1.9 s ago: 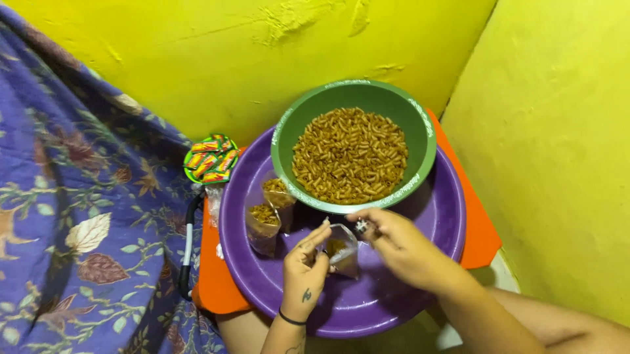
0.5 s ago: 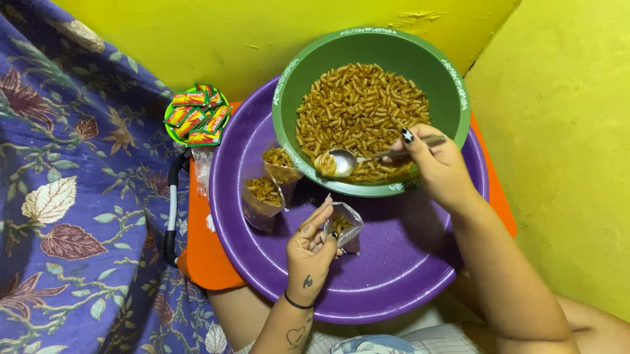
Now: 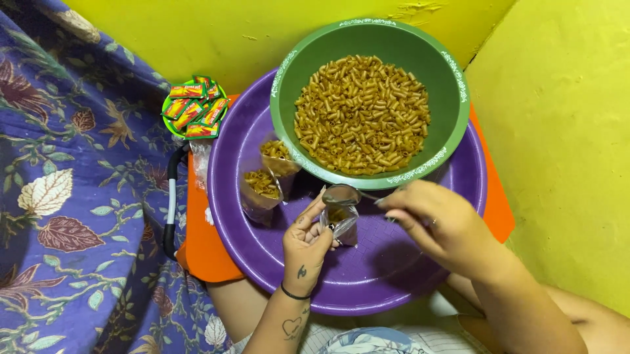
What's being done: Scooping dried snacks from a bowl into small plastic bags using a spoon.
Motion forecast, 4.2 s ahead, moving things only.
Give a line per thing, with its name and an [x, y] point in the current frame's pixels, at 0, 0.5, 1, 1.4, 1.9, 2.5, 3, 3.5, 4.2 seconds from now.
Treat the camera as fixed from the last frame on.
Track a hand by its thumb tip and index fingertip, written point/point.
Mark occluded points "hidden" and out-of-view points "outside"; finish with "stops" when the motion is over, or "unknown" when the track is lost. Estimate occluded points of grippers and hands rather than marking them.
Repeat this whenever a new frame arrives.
metal spoon: [372, 199] [359, 222] [364, 217] [364, 219] [362, 224] [362, 217] [414, 166] [370, 126] [389, 145]
right hand: [392, 216]/[386, 206] [369, 231]/[358, 225] [375, 226]/[369, 225] [376, 227]/[373, 228] [378, 231]/[376, 233] [383, 221]/[379, 220] [422, 187]/[415, 183] [384, 115]/[379, 112] [414, 128]/[405, 130]

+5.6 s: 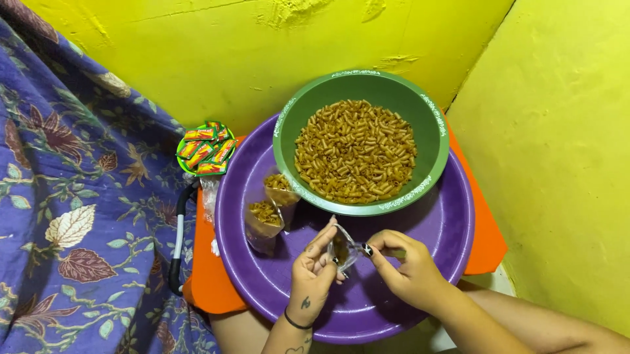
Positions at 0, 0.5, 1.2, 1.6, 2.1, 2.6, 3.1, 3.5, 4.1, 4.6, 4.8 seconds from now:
metal spoon: [359, 247] [356, 246] [356, 248] [357, 251] [366, 243] [364, 168] [353, 170] [378, 187] [352, 250] stops
left hand: [335, 266]/[336, 228] [338, 271]/[344, 233] [336, 268]/[338, 231] [335, 270]/[337, 231] [329, 265]/[328, 228] [331, 269]/[330, 230] [331, 267]/[328, 229] [329, 265]/[326, 229] [335, 269]/[335, 230] [325, 265]/[323, 225] [329, 267]/[328, 227]
right hand: [374, 257]/[369, 257] [367, 258]/[362, 255] [371, 259]/[365, 256] [366, 261]/[362, 259] [381, 253]/[378, 252] [379, 166]/[376, 159] [373, 158]/[369, 153] [401, 179]/[397, 174] [364, 260]/[356, 254] [370, 262]/[364, 258] [370, 259]/[364, 255]

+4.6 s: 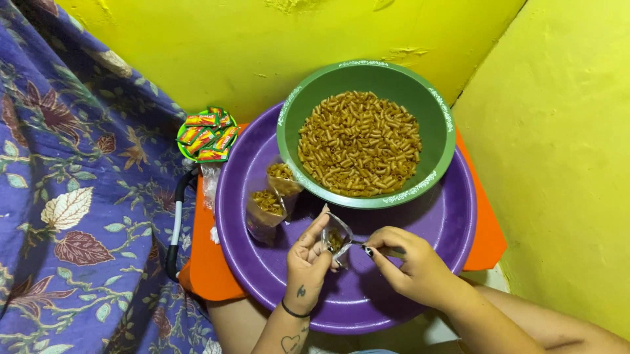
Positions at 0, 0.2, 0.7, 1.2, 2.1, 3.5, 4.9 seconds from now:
metal spoon: [359, 243] [361, 241] [403, 178] [381, 179] [386, 186] stops
small clear plastic snack bag: [337, 239] [340, 239] [338, 238] [321, 238] [321, 238] [330, 236] [317, 258]
green and red sachet: hidden hidden hidden hidden hidden [361, 223] [320, 255]
left hand: [329, 257]/[328, 217] [332, 259]/[333, 219] [331, 255]/[331, 220] [248, 225]/[247, 213] [207, 149]/[206, 141] [336, 238]/[311, 235] [304, 242]/[309, 255]
right hand: [375, 256]/[370, 251] [376, 253]/[370, 248] [414, 192]/[412, 181] [390, 189]/[390, 181] [403, 233]/[406, 217] [377, 234]/[385, 245] [330, 246]/[330, 246]

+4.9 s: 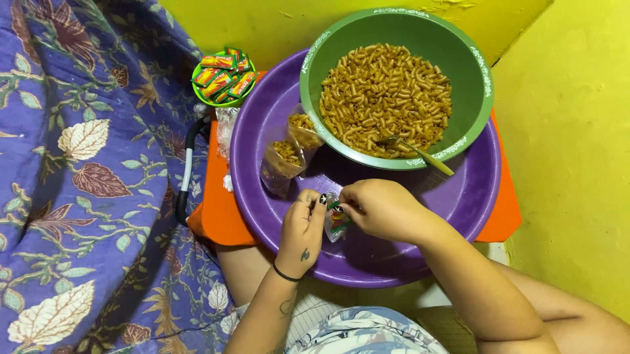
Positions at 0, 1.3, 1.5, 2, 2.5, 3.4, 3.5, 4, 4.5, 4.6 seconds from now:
small clear plastic snack bag: [335, 218] [325, 217] [327, 217] [337, 215] [335, 215] [345, 211] [345, 214] [350, 214] [355, 198] [354, 195]
left hand: [322, 201]/[326, 215] [295, 233]/[302, 210] [299, 231]/[307, 208] [346, 220]/[330, 214] [332, 203]/[337, 221] [339, 212]/[324, 213] [336, 221]/[321, 207] [337, 224]/[326, 204] [329, 199]/[334, 196] [326, 201]/[336, 195]
right hand: [348, 208]/[347, 209] [342, 214]/[342, 221] [342, 214]/[345, 221] [352, 212]/[353, 220] [344, 220]/[345, 227] [359, 220]/[348, 201] [365, 221]/[351, 204] [362, 206]/[362, 213] [383, 196]/[377, 194] [383, 195]/[377, 192]

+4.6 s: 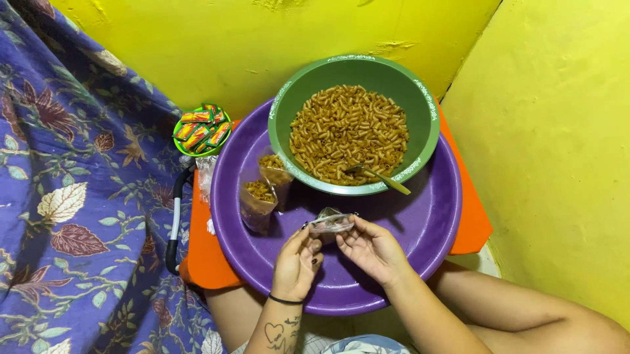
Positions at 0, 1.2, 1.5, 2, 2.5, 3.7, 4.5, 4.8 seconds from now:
metal spoon: [377, 175] [377, 175] [377, 175] [377, 175] [368, 166] [342, 208] [343, 234] [344, 237]
small clear plastic snack bag: [330, 224] [330, 236] [328, 239] [326, 223] [321, 225] [320, 224] [330, 234] [330, 234]
left hand: [305, 233]/[314, 225] [309, 244]/[308, 240] [307, 252]/[328, 232] [315, 241]/[319, 212] [318, 244]/[312, 213] [319, 241]/[309, 208] [318, 252]/[325, 218] [318, 253]/[322, 218]
right hand: [358, 220]/[352, 219] [350, 222]/[341, 226] [347, 236]/[344, 218] [381, 223]/[398, 196] [374, 163]/[370, 162] [353, 195]/[349, 193] [350, 244]/[348, 241] [350, 249]/[350, 245]

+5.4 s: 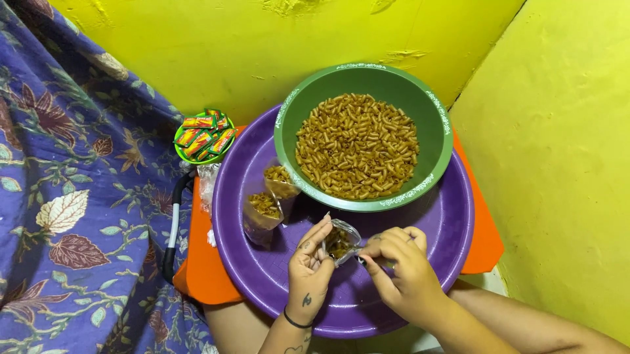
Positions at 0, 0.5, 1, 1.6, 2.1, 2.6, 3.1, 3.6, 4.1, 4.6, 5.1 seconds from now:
metal spoon: [356, 251] [357, 247] [372, 236] [411, 162] [412, 169] [392, 199] [376, 222] [357, 249] [371, 245] [367, 248] [361, 249]
left hand: [330, 261]/[331, 226] [328, 259]/[329, 223] [332, 259]/[332, 224] [333, 259]/[334, 225] [332, 260]/[333, 225] [331, 259]/[331, 224] [331, 260]/[331, 225] [331, 260]/[333, 226] [340, 266]/[345, 231] [336, 263]/[338, 229] [337, 262]/[339, 228]
right hand: [363, 262]/[364, 260] [366, 260]/[365, 257] [384, 248]/[383, 242] [422, 164]/[422, 159] [440, 157]/[435, 155] [415, 187]/[417, 183] [398, 237]/[391, 225] [360, 264]/[360, 259] [379, 258]/[381, 256] [376, 258]/[377, 257] [368, 257]/[367, 256]

